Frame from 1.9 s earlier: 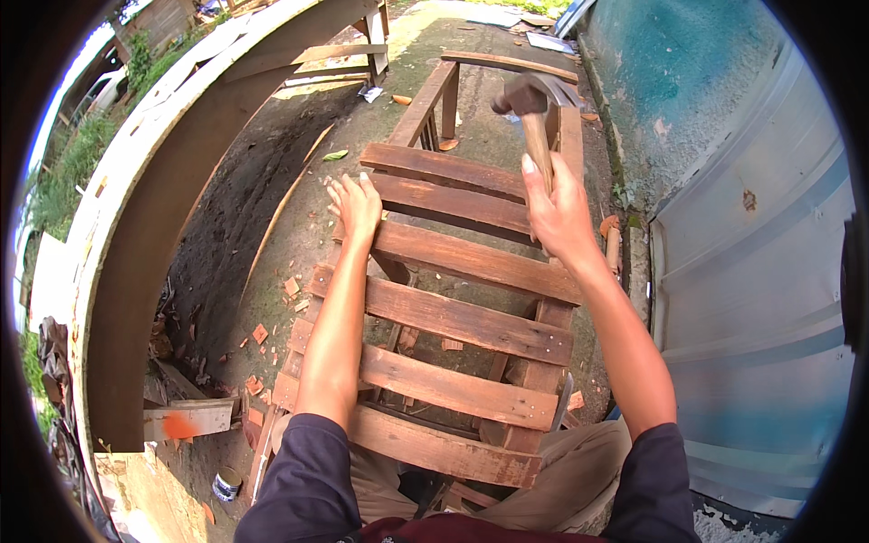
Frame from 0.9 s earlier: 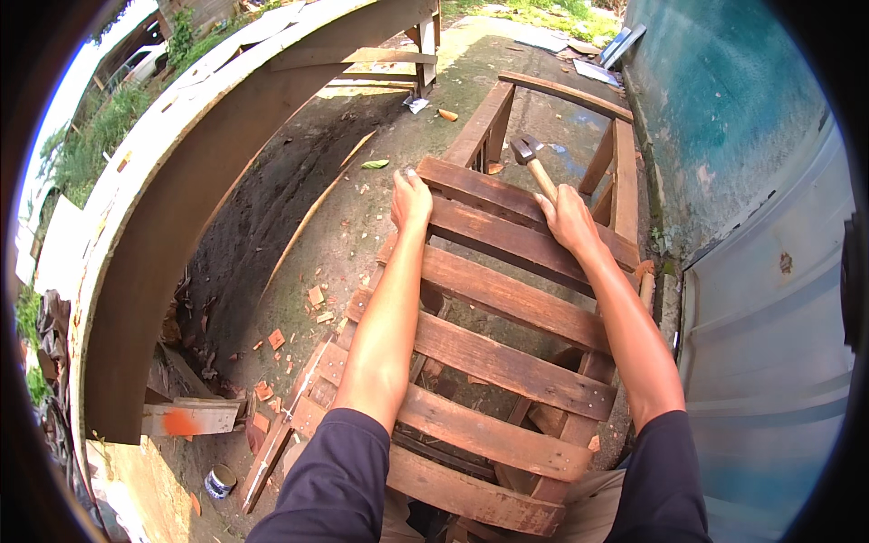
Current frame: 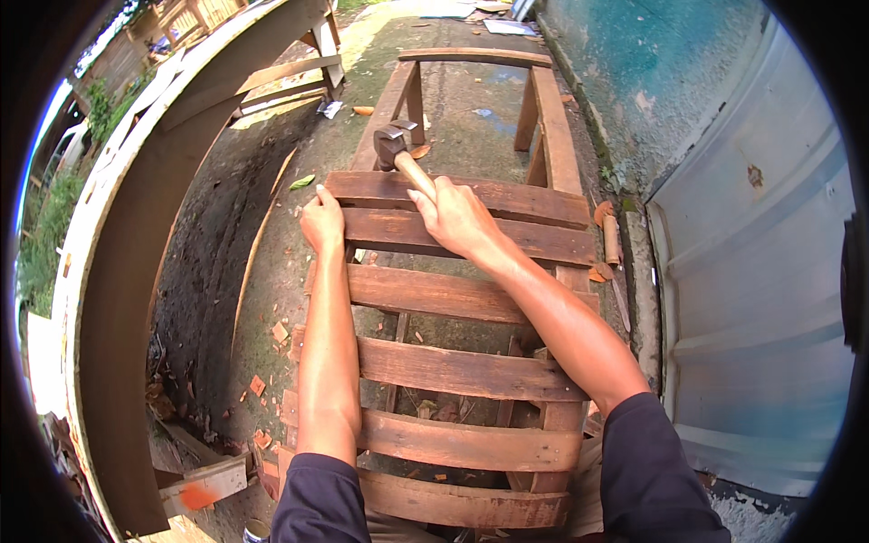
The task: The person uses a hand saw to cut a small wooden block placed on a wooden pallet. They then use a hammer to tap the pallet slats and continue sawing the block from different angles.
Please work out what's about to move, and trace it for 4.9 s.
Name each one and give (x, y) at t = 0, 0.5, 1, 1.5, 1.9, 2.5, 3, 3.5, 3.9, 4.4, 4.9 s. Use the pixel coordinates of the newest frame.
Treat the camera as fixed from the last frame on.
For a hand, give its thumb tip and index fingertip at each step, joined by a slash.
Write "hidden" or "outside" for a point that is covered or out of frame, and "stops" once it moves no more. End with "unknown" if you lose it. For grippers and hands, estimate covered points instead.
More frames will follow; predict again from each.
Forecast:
claw hammer with wooden handle: (414, 172) (630, 205) (610, 211) (653, 199) (669, 320) (655, 350) (656, 341) (649, 350) stops
dark wooden slat with notched ends: (462, 194) (478, 195) (476, 192) (481, 186) (504, 309) (512, 404) (479, 379) outside outside (484, 187) (476, 196)
left hand: (324, 183)/(328, 197) (322, 182)/(324, 191) (311, 190)/(318, 204) (322, 177)/(332, 182) (289, 248)/(311, 232) (283, 310)/(300, 328) (289, 363)/(330, 309) (203, 285)/(244, 212) (529, 34)/outside (499, 192)/(541, 169) (530, 200)/(512, 170)
right hand: (420, 195)/(445, 201) (610, 223)/(618, 225) (595, 223)/(594, 220) (637, 207)/(624, 202) (660, 313)/(644, 301) (648, 345)/(641, 338) (641, 334)/(638, 330) (645, 338)/(636, 334) (641, 341)/(633, 339) stops

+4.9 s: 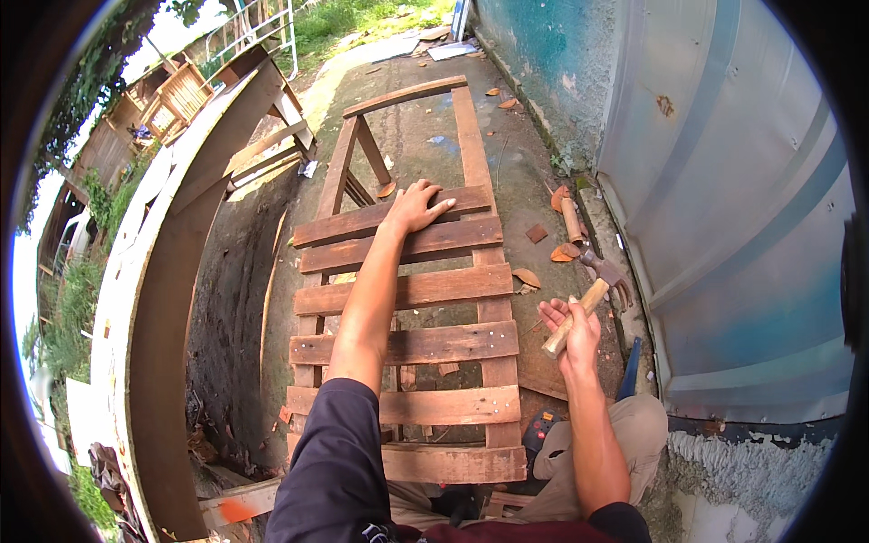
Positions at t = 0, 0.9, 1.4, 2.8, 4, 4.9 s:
claw hammer with wooden handle: (588, 303) (587, 302) (579, 286) (353, 209) (344, 227) (522, 183)
dark wooden slat with notched ends: (394, 216) (408, 212) (405, 212) (410, 213) stops
left hand: (452, 206)/(437, 186) (313, 206)/(305, 208) (311, 228)/(316, 232) (308, 230)/(312, 235) (310, 229)/(315, 237) (319, 224)/(312, 234)
right hand: (572, 297)/(569, 299) (573, 301)/(572, 302) (561, 294)/(563, 293) (347, 217)/(370, 221) (341, 234)/(356, 228) (504, 186)/(518, 201)

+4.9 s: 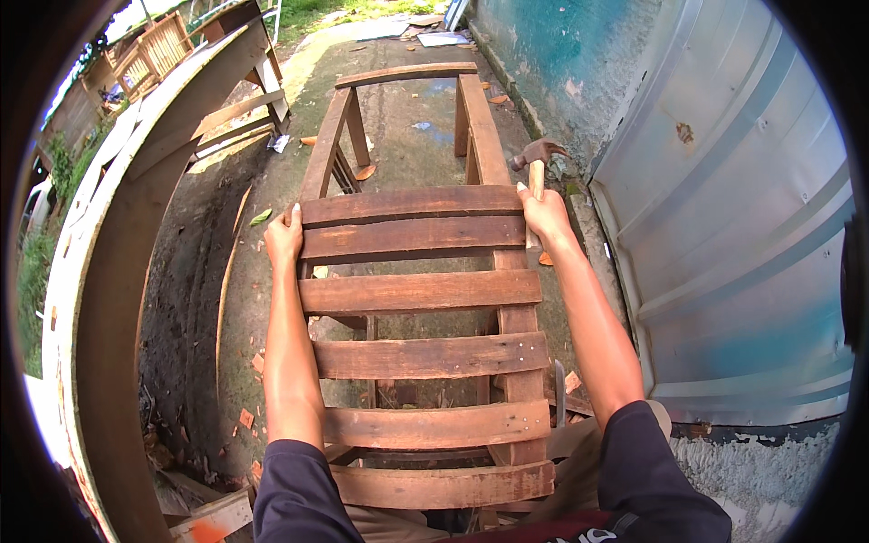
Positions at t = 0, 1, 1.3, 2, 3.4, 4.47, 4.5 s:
claw hammer with wooden handle: (536, 183) (570, 237) (582, 239) (574, 255) (608, 306) (508, 327) (510, 330)
dark wooden slat with notched ends: (411, 202) (408, 203) (405, 201) (408, 202) (414, 98) (388, 367) (388, 366)
left hand: (298, 205)/(287, 216) (428, 218)/(394, 182) (423, 215)/(384, 175) (422, 215)/(386, 177) (391, 135)/(362, 126) (354, 351)/(387, 373) (368, 347)/(388, 356)
right hand: (519, 184)/(527, 201) (560, 222)/(555, 228) (577, 225)/(575, 235) (563, 238)/(564, 249) (593, 304)/(586, 317) (519, 355)/(523, 327) (525, 356)/(530, 328)

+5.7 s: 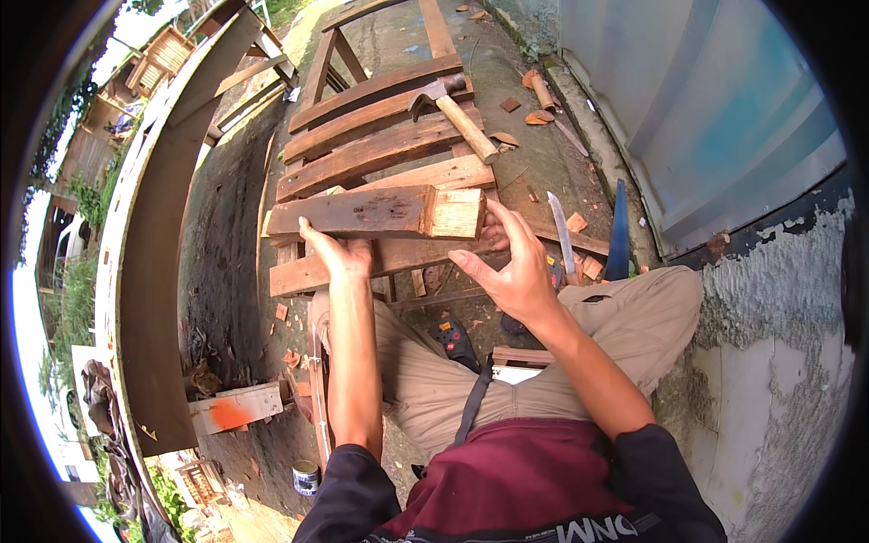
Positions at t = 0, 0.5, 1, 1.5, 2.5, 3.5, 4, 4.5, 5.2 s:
dark wooden slat with notched ends: (373, 214) (410, 227) (425, 230) (420, 233) (403, 239) (395, 255) (395, 258) (397, 255) (408, 247)
hand saw with orange-yellow handle: (619, 250) (619, 250) (619, 250) (613, 269) (556, 251) (512, 262) (516, 266) (513, 265) (493, 267)
left hand: (299, 216)/(326, 198) (354, 234)/(396, 266) (477, 235)/(453, 187) (481, 245)/(449, 197) (494, 233)/(471, 184) (471, 233)/(462, 196) (471, 233)/(460, 197) (469, 234)/(458, 194) (461, 239)/(451, 199)
right hand: (457, 256)/(489, 203) (522, 212)/(530, 193) (595, 225)/(599, 241) (588, 304)/(596, 304) (563, 360)/(565, 347) (535, 375)/(543, 345) (537, 379)/(547, 351) (522, 367)/(533, 342) (515, 371)/(526, 334)

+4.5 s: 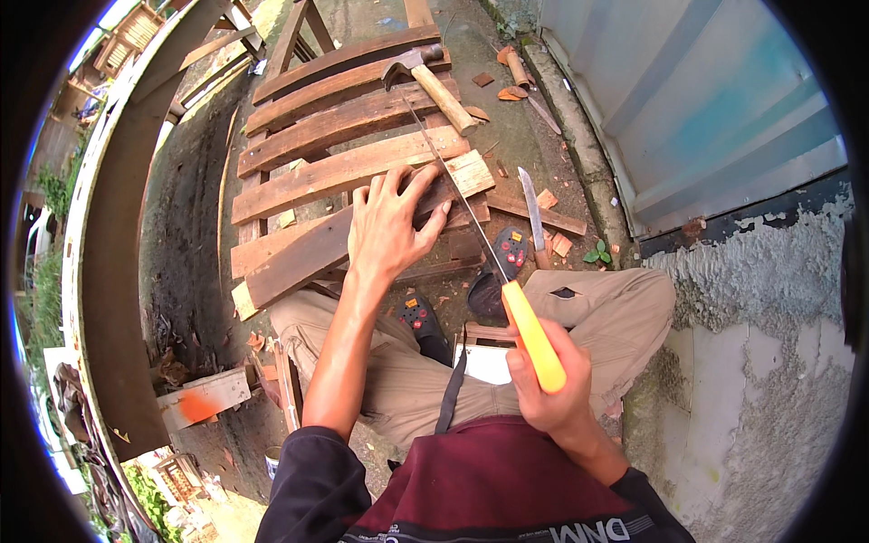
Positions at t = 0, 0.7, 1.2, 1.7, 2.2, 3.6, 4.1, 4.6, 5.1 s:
dark wooden slat with notched ends: (363, 232) (374, 224) (375, 225) (369, 228) (369, 229) (367, 228) (369, 227) (377, 222) (382, 219)
hand saw with orange-yellow handle: (486, 242) (514, 217) (506, 230) (490, 229) (482, 221) (468, 183) (455, 164) (470, 141) (484, 174)
right hand: (501, 350)/(512, 323) (494, 354)/(504, 315) (511, 358)/(515, 330) (515, 371)/(526, 340) (513, 350)/(521, 323) (494, 320)/(513, 313) (478, 300)/(492, 293) (474, 282)/(479, 279) (494, 308)/(493, 301)

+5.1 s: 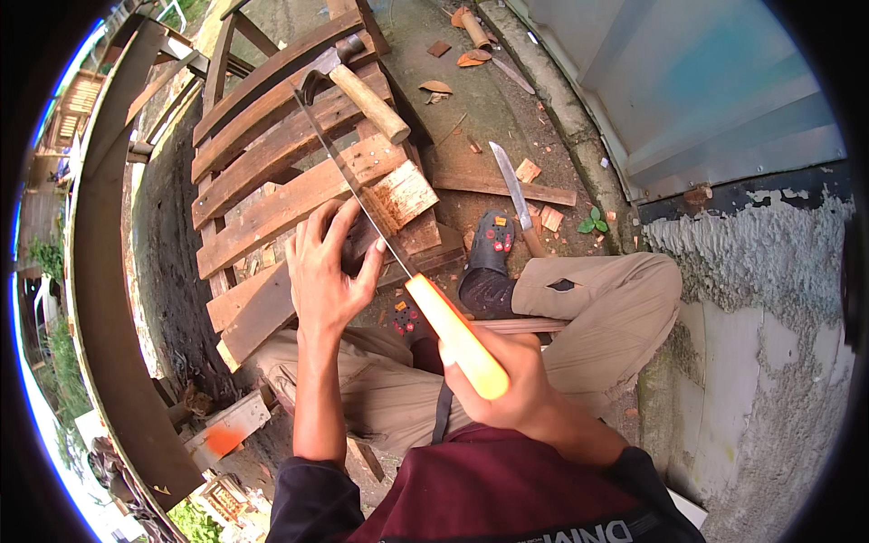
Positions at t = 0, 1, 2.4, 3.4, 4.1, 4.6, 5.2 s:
dark wooden slat with notched ends: (326, 262) (317, 277) (314, 267) (300, 269) (313, 271) stops
hand saw with orange-yellow handle: (387, 242) (438, 268) (434, 243) (443, 240) (411, 245) (427, 269) (542, 209)
left hand: (378, 247)/(357, 203) (391, 245)/(351, 198) (386, 231)/(345, 188) (368, 219)/(341, 187) (390, 237)/(348, 191) (385, 231)/(349, 190) (392, 242)/(348, 195)
right hand: (452, 358)/(451, 349) (496, 375)/(488, 356) (492, 360)/(491, 359) (511, 400)/(508, 331) (447, 377)/(466, 353) (457, 385)/(480, 375) (540, 329)/(542, 322)

